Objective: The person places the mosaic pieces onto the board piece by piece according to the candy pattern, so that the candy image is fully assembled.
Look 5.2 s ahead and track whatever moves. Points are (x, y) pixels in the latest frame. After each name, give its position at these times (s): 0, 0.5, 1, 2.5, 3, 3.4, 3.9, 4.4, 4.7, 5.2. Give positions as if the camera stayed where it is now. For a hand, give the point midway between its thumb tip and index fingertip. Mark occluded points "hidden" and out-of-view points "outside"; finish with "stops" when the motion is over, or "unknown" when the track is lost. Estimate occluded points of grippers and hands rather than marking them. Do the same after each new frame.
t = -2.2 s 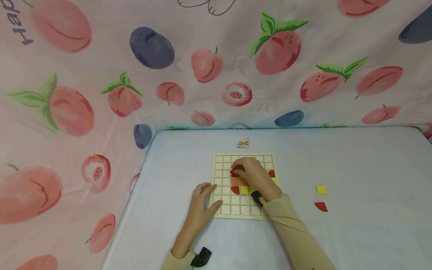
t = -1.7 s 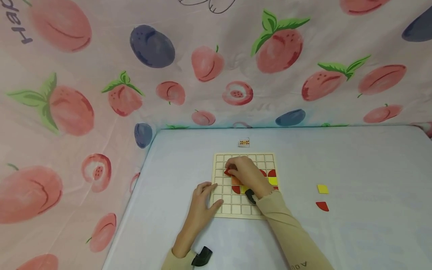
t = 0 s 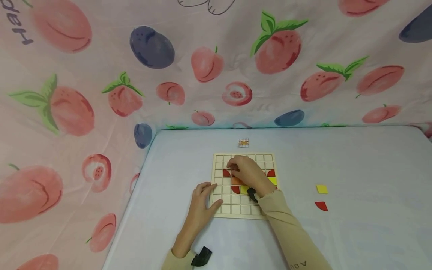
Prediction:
yellow square mosaic piece: (322, 189) (322, 189) (322, 189) (322, 189) (322, 189) (322, 191) (322, 190) (308, 185) (295, 182) (277, 180)
right hand: (230, 170) (241, 171) (254, 172) (305, 185) (315, 190) (320, 193) (320, 192) (306, 187) (294, 184) (278, 179)

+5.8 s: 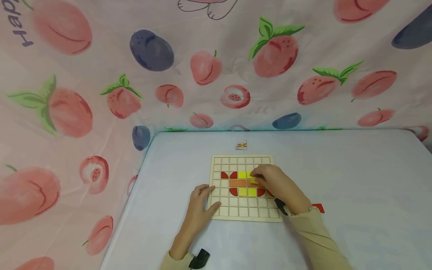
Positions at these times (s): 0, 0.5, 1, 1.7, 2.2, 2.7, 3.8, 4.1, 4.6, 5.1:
yellow square mosaic piece: (254, 180) (240, 181) (231, 182) (224, 183) stops
right hand: (253, 179) (239, 180) (230, 181) (224, 181) (224, 182) (224, 182) (251, 188) (256, 188) (273, 191) (288, 195)

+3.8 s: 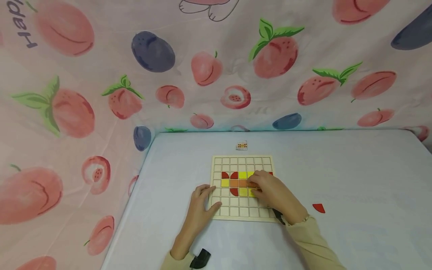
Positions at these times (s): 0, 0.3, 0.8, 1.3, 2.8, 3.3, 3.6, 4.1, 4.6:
red quarter-circle mosaic piece: (319, 208) (319, 208) hidden hidden (318, 206) (314, 203) (309, 201) (300, 198) (286, 193)
right hand: (251, 188) (257, 188) (273, 191) (288, 195) (315, 207) (312, 206) (307, 205) (297, 201) (284, 196)

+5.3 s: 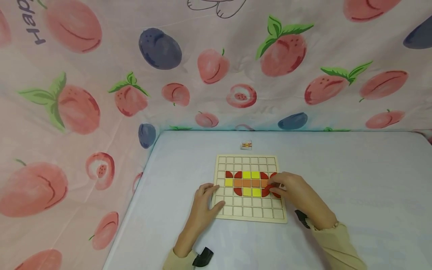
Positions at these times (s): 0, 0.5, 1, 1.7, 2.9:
red quarter-circle mosaic piece: (270, 187) (254, 186) (241, 187) (230, 190) (228, 191)
right hand: (270, 189) (254, 187) (241, 187) (230, 189) (228, 190)

